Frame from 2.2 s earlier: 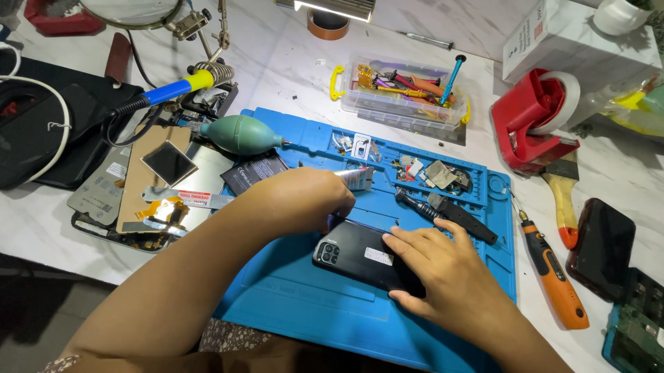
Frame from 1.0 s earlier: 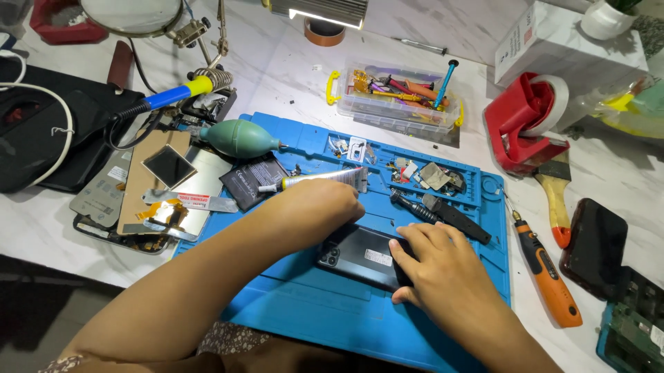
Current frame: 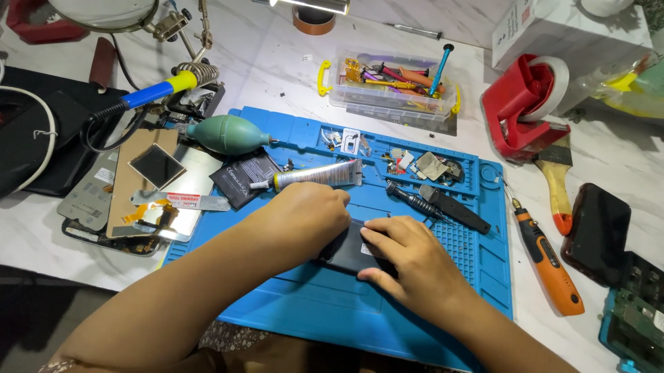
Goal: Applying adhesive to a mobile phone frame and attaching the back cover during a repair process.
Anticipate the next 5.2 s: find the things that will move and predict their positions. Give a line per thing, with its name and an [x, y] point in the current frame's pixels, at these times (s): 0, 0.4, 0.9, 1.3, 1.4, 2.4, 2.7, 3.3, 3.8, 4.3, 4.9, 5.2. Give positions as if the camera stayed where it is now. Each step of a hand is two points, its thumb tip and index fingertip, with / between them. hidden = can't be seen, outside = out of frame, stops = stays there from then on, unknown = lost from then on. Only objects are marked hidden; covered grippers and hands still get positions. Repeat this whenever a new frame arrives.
dark blue smartphone with white sticker: [360, 252] [357, 251] [365, 254] [367, 243] [369, 242] [380, 247] [380, 249] [386, 242] [384, 239] [387, 234] [392, 218] [397, 224]
left hand: [312, 230]/[323, 237] [320, 230]/[326, 234] [317, 237]/[324, 244] [324, 235]/[332, 228] [320, 212]/[331, 217] [373, 232]/[356, 227] [375, 227]/[356, 230] [377, 224]/[358, 223] [381, 224]/[361, 220] [380, 227]/[361, 223] [379, 224]/[366, 213] [392, 227]/[385, 218]
right hand: [358, 277]/[363, 230] [352, 277]/[354, 228] [393, 298]/[384, 242] [407, 268]/[391, 235] [417, 258]/[397, 223] [413, 252]/[401, 225] [407, 249]/[397, 223] [413, 293]/[426, 287] [425, 289]/[470, 273] [431, 274]/[460, 237] [435, 233]/[440, 221] [413, 230]/[407, 221]

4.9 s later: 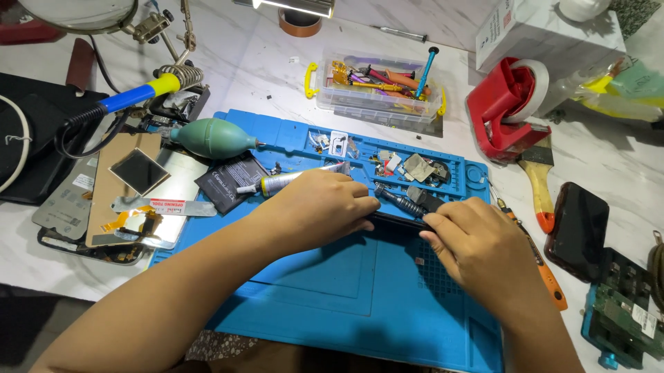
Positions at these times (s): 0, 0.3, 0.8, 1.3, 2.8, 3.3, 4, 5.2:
dark blue smartphone with white sticker: [382, 220] [387, 225] [393, 231] [419, 223] [424, 275] [410, 270] [422, 206] [410, 208]
left hand: [369, 225]/[356, 215] [383, 228]/[375, 220] [386, 231]/[381, 225] [391, 230]/[392, 211] [422, 275]/[431, 262] [410, 262]/[412, 257] [401, 242]/[414, 190] [399, 256]/[411, 200]
right hand: [425, 234]/[429, 221] [402, 231]/[397, 222] [404, 233]/[402, 230] [442, 240]/[459, 237] [402, 290]/[414, 254] [393, 278]/[411, 255] [461, 220]/[498, 194] [421, 255]/[420, 270]

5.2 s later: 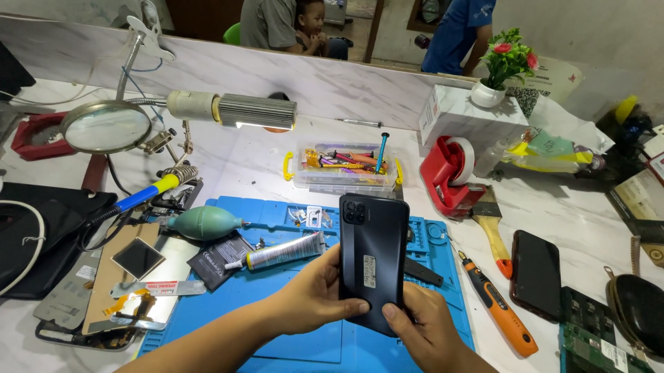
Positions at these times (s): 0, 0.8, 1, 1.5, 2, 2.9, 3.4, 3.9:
dark blue smartphone with white sticker: [372, 263] [380, 269] [395, 303] [397, 304] [398, 313] [379, 332] [387, 331] [391, 344]
left hand: [365, 305]/[372, 256] [368, 297]/[377, 256] [378, 323]/[386, 297] [375, 315]/[379, 301] [373, 319]/[364, 310] [369, 312]/[382, 318] [384, 332]/[388, 320] [389, 344]/[393, 335]
right hand: [387, 303]/[390, 318] [366, 325]/[378, 306] [428, 291]/[421, 311] [417, 302]/[407, 304] [417, 318]/[424, 331] [387, 345]/[398, 346] [390, 344]/[400, 347] [401, 356]/[410, 356]

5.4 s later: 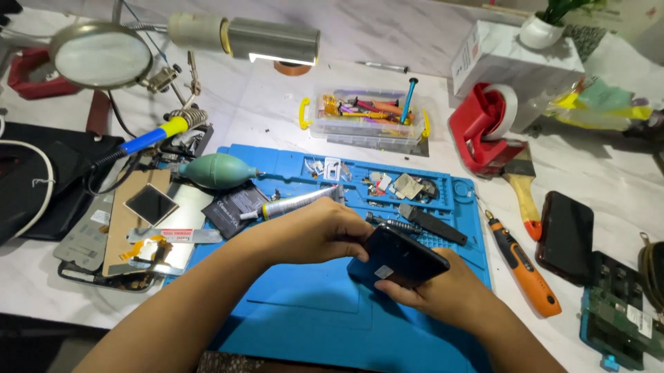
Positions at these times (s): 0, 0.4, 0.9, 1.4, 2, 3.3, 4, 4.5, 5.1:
dark blue smartphone with white sticker: [396, 260] [399, 255] [394, 252] [389, 236] [390, 253] [397, 255] [393, 249] [389, 246] [390, 244]
left hand: [368, 261]/[351, 252] [362, 260]/[366, 250] [362, 274]/[359, 265] [357, 220]/[361, 188] [380, 248]/[381, 239] [400, 253]/[390, 250] [386, 258]/[387, 234] [388, 248]/[386, 241] [386, 243]/[384, 241]
right hand: [380, 288]/[392, 278] [374, 282]/[380, 271] [376, 271]/[395, 286] [410, 264]/[436, 275] [411, 269]/[430, 276] [403, 259]/[409, 254] [392, 253]/[396, 237] [393, 247]/[392, 247] [397, 243]/[396, 247]

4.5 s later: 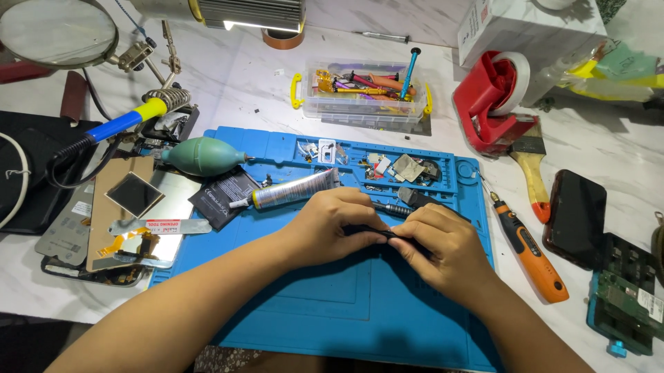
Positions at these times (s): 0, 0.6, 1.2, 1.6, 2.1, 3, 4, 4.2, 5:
dark blue smartphone with white sticker: [387, 236] [388, 234] [392, 232] [396, 235] [396, 236] [393, 218] [394, 246] [390, 247] [374, 227]
left hand: [385, 238]/[384, 231] [383, 233]/[381, 231] [382, 228]/[386, 228] [381, 243]/[390, 221] [379, 237]/[381, 221] [382, 230]/[383, 196] [409, 262]/[398, 234] [409, 264]/[395, 238] [398, 234]/[380, 217]
right hand: [391, 237]/[390, 237] [395, 233]/[394, 237] [411, 234]/[398, 235] [412, 244]/[403, 226] [416, 248]/[418, 241] [393, 243]/[394, 232] [391, 261]/[404, 262] [391, 260]/[413, 270] [385, 252]/[404, 261]

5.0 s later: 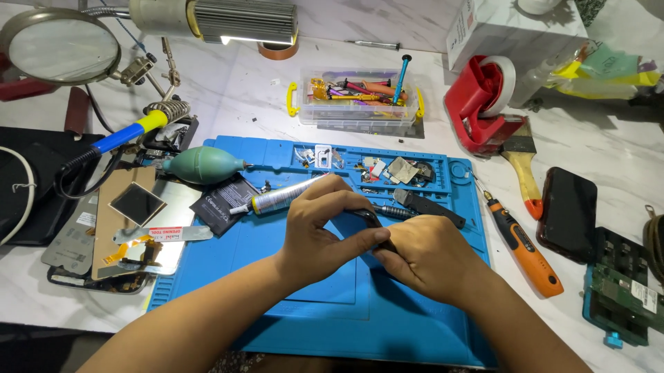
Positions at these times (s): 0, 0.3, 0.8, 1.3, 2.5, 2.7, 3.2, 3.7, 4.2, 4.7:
dark blue smartphone with white sticker: [367, 227] [366, 235] [362, 229] [362, 227] [384, 231] [387, 239] [397, 242] [392, 242] [393, 243] [372, 225]
left hand: [389, 232]/[371, 216] [384, 218]/[370, 212] [363, 187]/[353, 188] [334, 172]/[339, 181] [360, 252]/[372, 161] [369, 268]/[382, 168] [390, 269]/[389, 169] [394, 253]/[375, 162] [396, 255]/[379, 163] [378, 230]/[354, 150]
right hand: [378, 251]/[397, 259] [377, 245]/[405, 265] [383, 246]/[413, 270] [375, 287]/[404, 278] [393, 247]/[370, 229] [396, 249]/[374, 235] [405, 256]/[374, 244] [395, 276]/[362, 224] [395, 276]/[362, 233] [395, 250]/[373, 209]

